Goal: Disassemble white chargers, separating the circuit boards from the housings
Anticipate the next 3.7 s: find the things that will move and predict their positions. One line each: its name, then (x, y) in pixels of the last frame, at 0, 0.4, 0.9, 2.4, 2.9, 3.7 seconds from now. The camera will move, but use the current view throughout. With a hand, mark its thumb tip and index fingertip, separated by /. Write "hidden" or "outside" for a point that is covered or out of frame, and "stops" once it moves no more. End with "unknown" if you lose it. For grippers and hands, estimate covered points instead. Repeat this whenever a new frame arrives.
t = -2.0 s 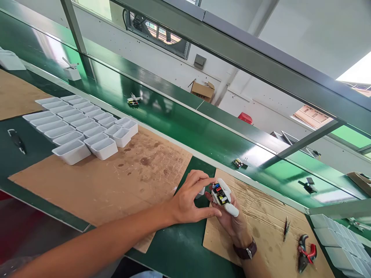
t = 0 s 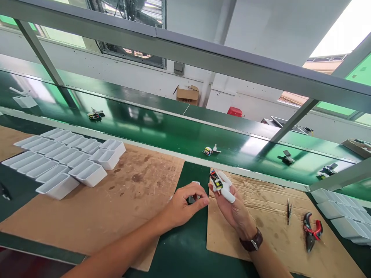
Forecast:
charger circuit board with white plug: (216, 181) (212, 185) (210, 187) (217, 186) (213, 189) (207, 214)
left hand: (209, 200)/(206, 204) (205, 193)/(204, 185) (206, 200)/(205, 180) (201, 199)/(199, 176) (200, 199)/(202, 172) (198, 216)/(211, 182)
right hand: (223, 188)/(220, 173) (220, 193)/(218, 175) (216, 197)/(216, 177) (225, 190)/(215, 180) (222, 191)/(212, 181) (217, 221)/(201, 193)

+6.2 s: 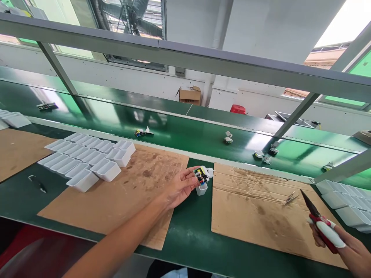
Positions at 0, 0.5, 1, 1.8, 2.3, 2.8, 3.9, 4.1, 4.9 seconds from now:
charger circuit board with white plug: (202, 175) (207, 186) (209, 193) (211, 197) (212, 196) (212, 198) (208, 186) (207, 188) (214, 200)
red and black needle-nose pliers: (320, 222) (258, 209) (241, 206) (240, 203) (237, 200) (238, 202) (317, 217) (318, 218) (322, 225)
metal tweezers: (290, 199) (290, 199) (290, 199) (290, 199) (290, 199) (290, 199) (290, 199) (290, 199) (280, 213)
left hand: (198, 179)/(200, 167) (202, 187)/(207, 175) (203, 193)/(210, 185) (205, 199)/(212, 187) (208, 197)/(212, 188) (210, 199)/(211, 189) (201, 185)/(206, 176) (200, 189)/(206, 177) (209, 199)/(216, 191)
right hand: (314, 222)/(309, 232) (272, 217)/(251, 189) (262, 204)/(252, 202) (260, 202)/(251, 201) (254, 199)/(250, 202) (249, 197)/(247, 198) (322, 221)/(324, 220) (307, 210)/(294, 201) (266, 213)/(263, 211)

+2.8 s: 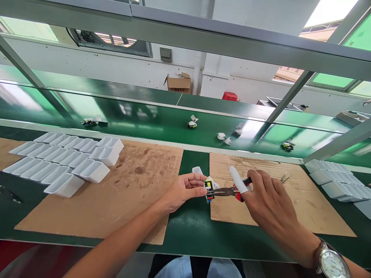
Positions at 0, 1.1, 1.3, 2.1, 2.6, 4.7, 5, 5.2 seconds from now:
charger circuit board with white plug: (209, 189) (204, 178) (203, 181) (211, 192) (209, 191) hidden (188, 173) (187, 174)
red and black needle-nose pliers: (235, 192) (305, 193) (305, 195) (309, 203) stops
metal tweezers: (285, 178) (285, 178) (285, 178) (274, 195) (251, 201) hidden hidden (241, 193)
charger circuit board with white plug and flap: (238, 130) (238, 130) (238, 130) (238, 130) (238, 130) (183, 123) (178, 124) (190, 127)
left hand: (207, 192)/(208, 180) (197, 178)/(202, 168) (196, 182)/(202, 169) (205, 192)/(213, 182) (204, 190)/(212, 182) unknown
right hand: (246, 185)/(243, 186) (309, 197)/(310, 195) (296, 189)/(284, 181) (261, 196)/(258, 195) (236, 207)/(229, 201) (186, 127)/(182, 124) (176, 127)/(177, 123) (192, 132)/(188, 127)

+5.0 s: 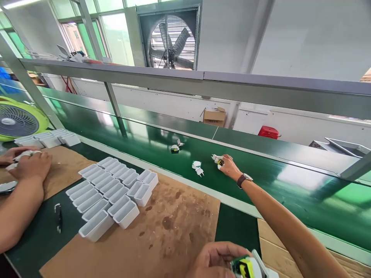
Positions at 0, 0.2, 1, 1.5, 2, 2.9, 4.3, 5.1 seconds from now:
charger circuit board with white plug: (247, 268) outside outside outside outside outside outside outside
charger circuit board with white plug and flap: (219, 161) (235, 170) (283, 230) stops
left hand: outside/(245, 257) outside/(252, 257) outside/(268, 269) outside outside outside outside outside/(272, 274)
right hand: (216, 164)/(216, 159) (236, 175)/(231, 168) outside outside outside outside outside outside

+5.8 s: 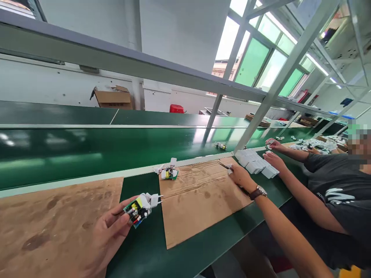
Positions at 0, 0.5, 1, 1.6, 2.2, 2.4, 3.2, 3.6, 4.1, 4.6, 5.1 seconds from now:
charger circuit board with white plug: (139, 209) hidden hidden (137, 222) (129, 235) (127, 236) (162, 197) (166, 203) (167, 194) (153, 214) (151, 216)
white charger housing: (136, 210) (136, 210) (136, 210) (136, 210) (136, 210) (136, 210) (136, 210) (139, 223) (146, 227) (139, 217) (137, 219)
metal tweezers: (225, 166) (232, 174) stops
right hand: (227, 173)/(228, 170) (235, 174)/(237, 172) (236, 179)/(234, 177) (173, 213)/(163, 189) (149, 238)/(137, 209) (144, 238)/(133, 210) (173, 201)/(169, 186) (175, 207)/(172, 190) (175, 202)/(173, 185) (169, 220)/(162, 206) (168, 220)/(160, 207)

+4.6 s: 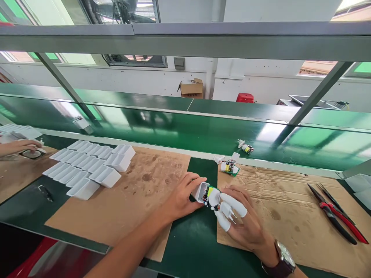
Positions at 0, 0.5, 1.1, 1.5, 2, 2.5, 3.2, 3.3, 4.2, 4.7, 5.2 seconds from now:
charger circuit board with white plug: (212, 197) (210, 197) (210, 196) (210, 196) (210, 197) (210, 197) (211, 195) (212, 195) (209, 199) (205, 196) (202, 193)
white charger housing: (200, 192) (200, 193) (200, 195) (201, 195) (201, 196) (201, 196) (202, 193) (202, 194) (203, 197) (200, 201) (201, 201)
left hand: (203, 199)/(207, 179) (204, 198)/(208, 180) (206, 199)/(208, 182) (206, 199)/(208, 183) (206, 199)/(209, 182) (207, 200)/(209, 183) (207, 198)/(210, 181) (207, 198)/(210, 181) (210, 208)/(211, 185) (203, 193)/(205, 184) (196, 185)/(202, 182)
right hand: (225, 210)/(224, 196) (224, 209)/(221, 195) (222, 209)/(219, 196) (223, 210)/(220, 196) (223, 209)/(219, 196) (222, 209)/(219, 194) (223, 210)/(220, 191) (223, 210)/(221, 191) (217, 216)/(218, 189) (218, 206)/(209, 198) (214, 206)/(206, 196)

